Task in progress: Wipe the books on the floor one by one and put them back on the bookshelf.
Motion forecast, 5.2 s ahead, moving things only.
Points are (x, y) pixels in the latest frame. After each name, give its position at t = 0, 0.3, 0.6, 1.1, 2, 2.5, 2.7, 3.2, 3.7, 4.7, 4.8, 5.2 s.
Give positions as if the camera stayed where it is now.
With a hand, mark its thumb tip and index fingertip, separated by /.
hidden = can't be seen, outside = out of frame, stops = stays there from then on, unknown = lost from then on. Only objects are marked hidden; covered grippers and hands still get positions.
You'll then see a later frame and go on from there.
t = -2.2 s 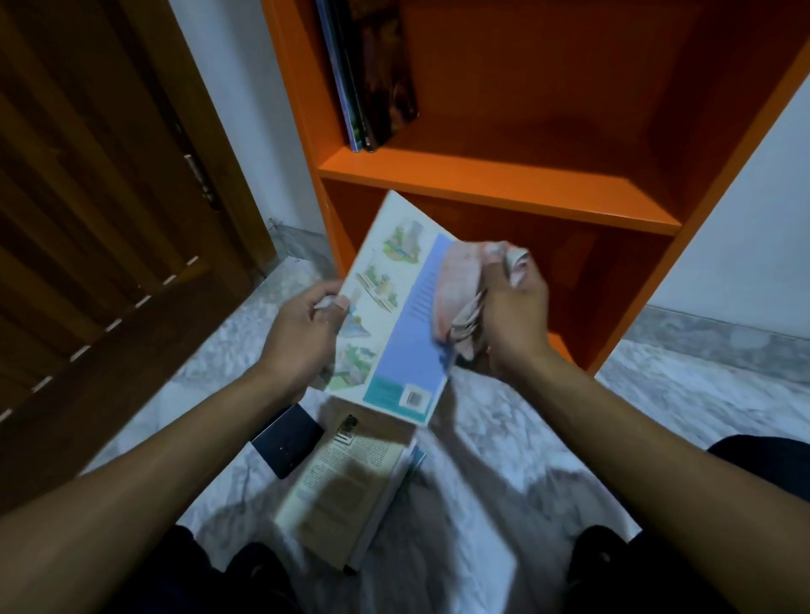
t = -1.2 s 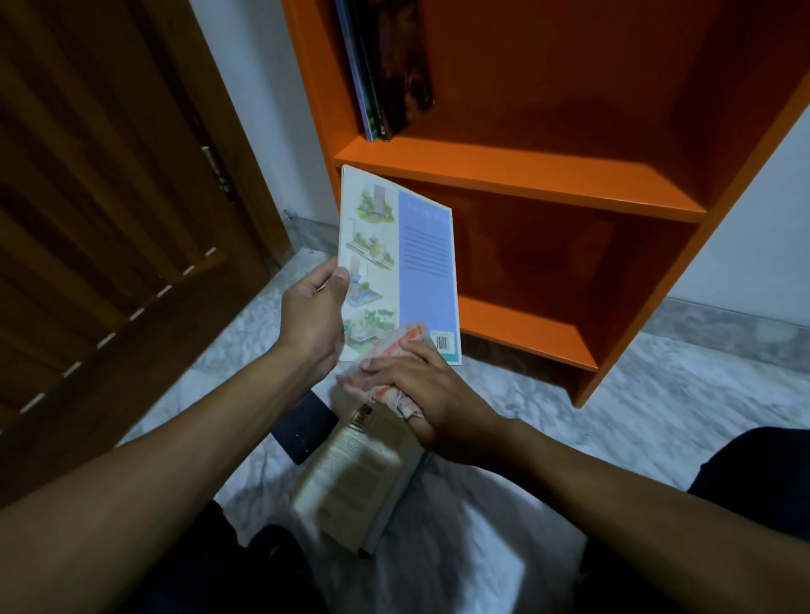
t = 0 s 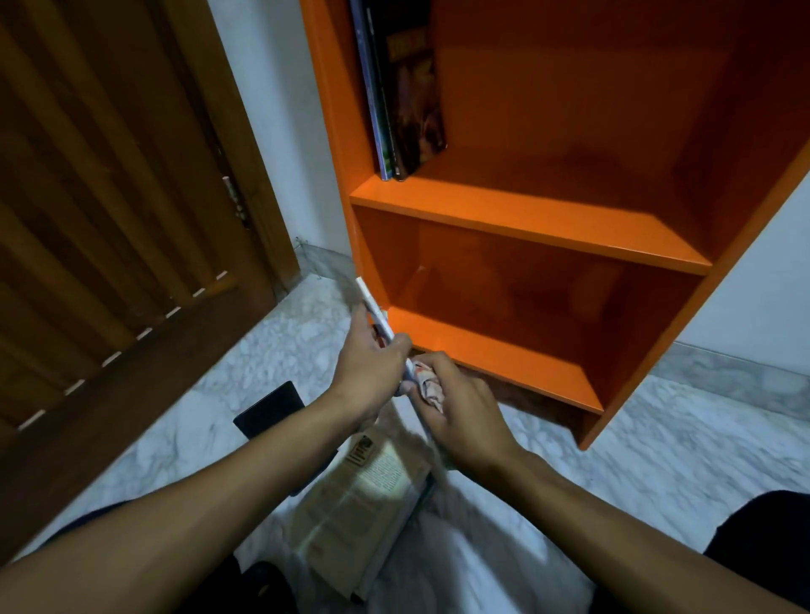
blue 'kolam hias' garden book: (383, 324) (418, 382) (411, 365) (416, 366) (389, 361) (435, 414) (430, 375) (380, 324) (406, 319) (423, 86) (417, 80) (410, 91)
white and orange striped cloth: (428, 384) (435, 417) (499, 332) (479, 311) (448, 353) (447, 333) (421, 359) (385, 442) (470, 422) (517, 174) (523, 178) (514, 196)
left hand: (401, 333)/(382, 297) (379, 341)/(386, 325) (357, 319)/(371, 303) (373, 304)/(390, 286) (359, 303)/(376, 293) (408, 344)/(425, 332) (387, 332)/(396, 319) (324, 286)/(337, 271) (344, 276)/(358, 253) (396, 119)/(392, 119) (389, 123)/(394, 116) (389, 129)/(384, 130)
right hand: (403, 383)/(407, 369) (440, 359)/(434, 368) (523, 308)/(495, 320) (487, 361)/(463, 304) (470, 313)/(466, 328) (433, 348)/(424, 321) (396, 387)/(384, 350) (391, 412)/(393, 435) (450, 354)/(444, 350) (514, 79)/(535, 51) (518, 88)/(536, 60) (503, 114)/(512, 101)

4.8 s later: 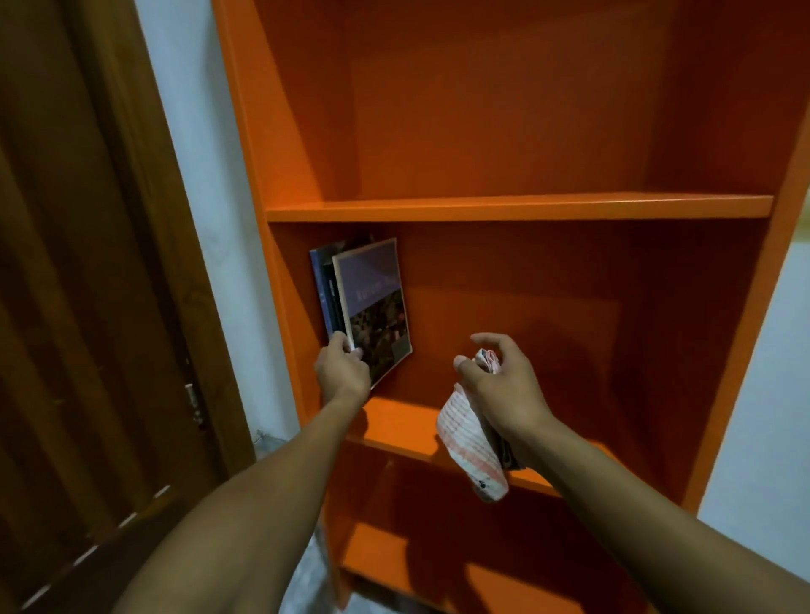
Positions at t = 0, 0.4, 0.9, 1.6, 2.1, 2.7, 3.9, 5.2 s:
blue 'kolam hias' garden book: (375, 310) (372, 315) (368, 336) stops
white and orange striped cloth: (472, 433) (467, 450) outside outside outside outside outside outside
left hand: (348, 358)/(351, 358) (349, 360)/(344, 361) (327, 457)/(320, 462) outside outside outside (285, 595)/(304, 597) (256, 603)/(277, 600)
right hand: (456, 355)/(468, 331) (446, 374)/(453, 359) (420, 562)/(431, 540) outside outside outside outside outside

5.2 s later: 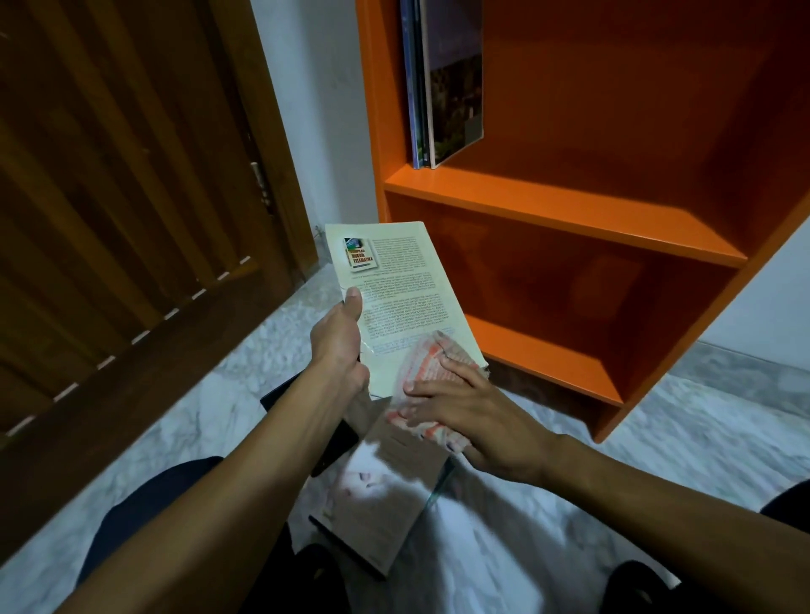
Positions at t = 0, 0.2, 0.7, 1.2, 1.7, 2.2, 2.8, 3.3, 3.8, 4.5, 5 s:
white and orange striped cloth: (430, 386) (481, 383) (481, 425) (498, 376) (465, 390) (571, 274) (475, 361) (490, 341) (421, 276) (479, 420) (523, 387)
pale green 'Kompilasi Hukum Telematika' book: (401, 304) (398, 299) (434, 314) (449, 341) (421, 339) (450, 350) (427, 332) (409, 330) (426, 349) (377, 302) (440, 314)
left hand: (361, 292)/(376, 295) (357, 283)/(371, 282) (379, 295)/(401, 297) (461, 309)/(404, 273) (386, 314)/(376, 323) (399, 294)/(398, 295) (385, 282)/(380, 281) (361, 272)/(356, 272) (372, 286)/(377, 284) (306, 264)/(312, 266) (367, 240)/(382, 234)
right hand: (440, 418)/(410, 409) (485, 397)/(462, 393) (474, 360)/(450, 352) (468, 378)/(475, 356) (457, 409)/(443, 370) (584, 253)/(579, 244) (505, 391)/(466, 374) (501, 306)/(496, 301) (421, 326)/(387, 269) (460, 378)/(459, 371) (475, 333)/(468, 311)

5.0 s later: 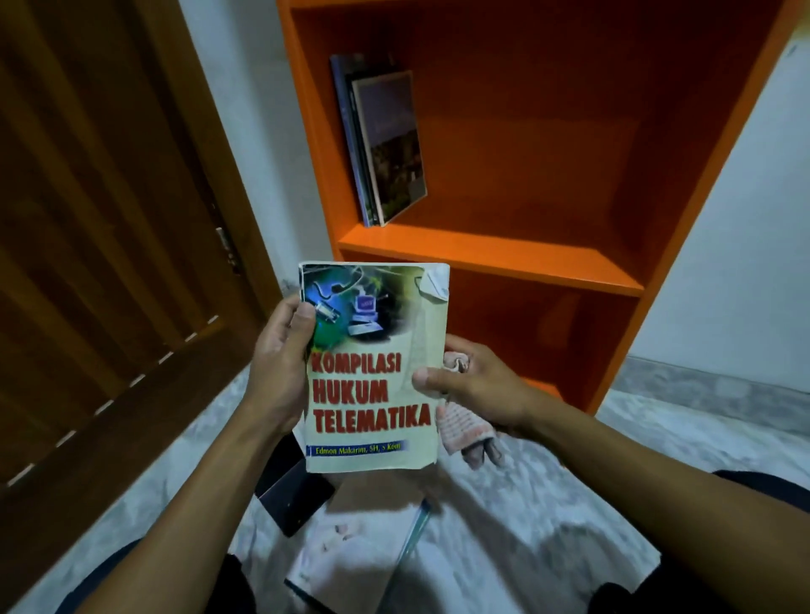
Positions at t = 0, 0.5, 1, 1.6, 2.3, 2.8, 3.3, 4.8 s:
white and orange striped cloth: (466, 422) (478, 270) (474, 216) (482, 243) (459, 401) (470, 465) (464, 463) (435, 380)
pale green 'Kompilasi Hukum Telematika' book: (373, 366) (389, 183) (428, 114) (415, 129) (409, 163) stops
white 'Allah' book with a veiled face: (357, 542) (357, 542) (357, 542) (357, 542) (357, 542) (370, 535) (367, 539) (397, 354)
left hand: (312, 305)/(327, 298) (350, 255)/(347, 229) (397, 178)/(385, 174) (391, 186)/(361, 168) (357, 332)/(348, 322) (360, 524)/(330, 497) (361, 529)/(325, 503) (353, 337)/(360, 347)
right hand: (418, 377)/(414, 356) (445, 207)/(441, 196) (454, 155)/(460, 154) (460, 195)/(466, 193) (432, 357)/(439, 353) (441, 432)/(450, 426) (439, 432)/(448, 427) (444, 421)/(409, 388)

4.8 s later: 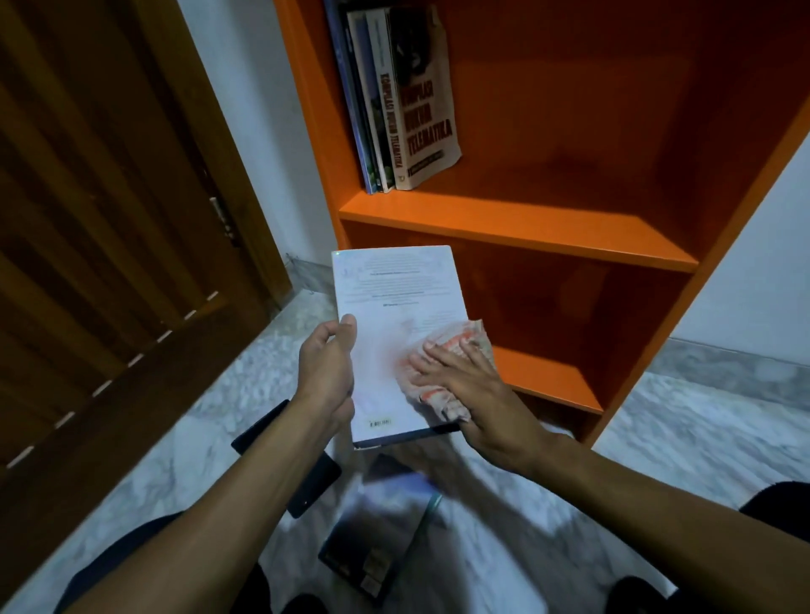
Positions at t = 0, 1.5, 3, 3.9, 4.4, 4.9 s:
white and orange striped cloth: (447, 367) (402, 424) (413, 407) (482, 300) (426, 406) (481, 312)
white 'Allah' book with a veiled face: (401, 342) (388, 356) (340, 361) (454, 408) (371, 359) (403, 391)
left hand: (353, 318)/(362, 329) (347, 329)/(354, 340) (372, 358)/(336, 340) (404, 358)/(391, 315) (324, 328)/(296, 292) (347, 341)/(331, 301)
right hand: (456, 414)/(417, 376) (406, 469)/(374, 441) (404, 438)/(396, 383) (491, 316)/(471, 264) (431, 445)/(398, 415) (496, 298)/(485, 289)

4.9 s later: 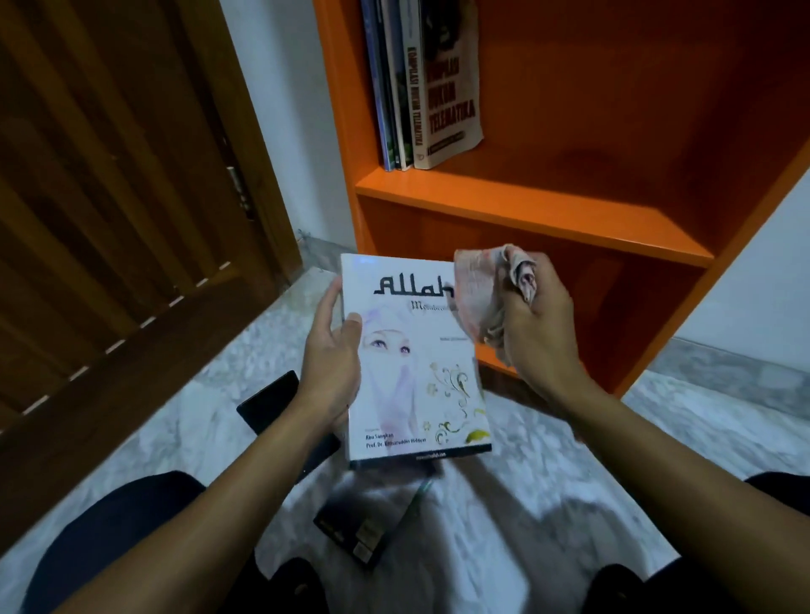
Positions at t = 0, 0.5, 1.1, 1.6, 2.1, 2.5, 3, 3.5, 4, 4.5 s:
white and orange striped cloth: (491, 291) (443, 347) (414, 433) (482, 360) (524, 183) (538, 161) (548, 164) (508, 246) (472, 402) (472, 428)
white 'Allah' book with a veiled face: (410, 358) (442, 380) (353, 309) (394, 294) (422, 149) (449, 101) (436, 97) (446, 115) (446, 115) hidden
dark blue-purple book with a barcode: (371, 509) (371, 509) (371, 509) (371, 509) (371, 509) (371, 509) (371, 509) (371, 509) (371, 509) (380, 486)
left hand: (357, 311)/(344, 272) (389, 333)/(383, 302) (284, 291)/(263, 265) (327, 235)/(318, 199) (382, 142)/(385, 127) (436, 115)/(423, 102) (437, 113)/(414, 106) (418, 159)/(409, 154) (376, 406)/(359, 392) (360, 496)/(338, 471)
right hand: (507, 278)/(497, 268) (450, 391)/(415, 356) (425, 416)/(400, 406) (445, 311)/(457, 318) (498, 116)/(511, 117) (530, 83)/(567, 56) (538, 85)/(565, 65) (489, 185)/(502, 173) (446, 359)/(460, 355) (443, 388)/(456, 381)

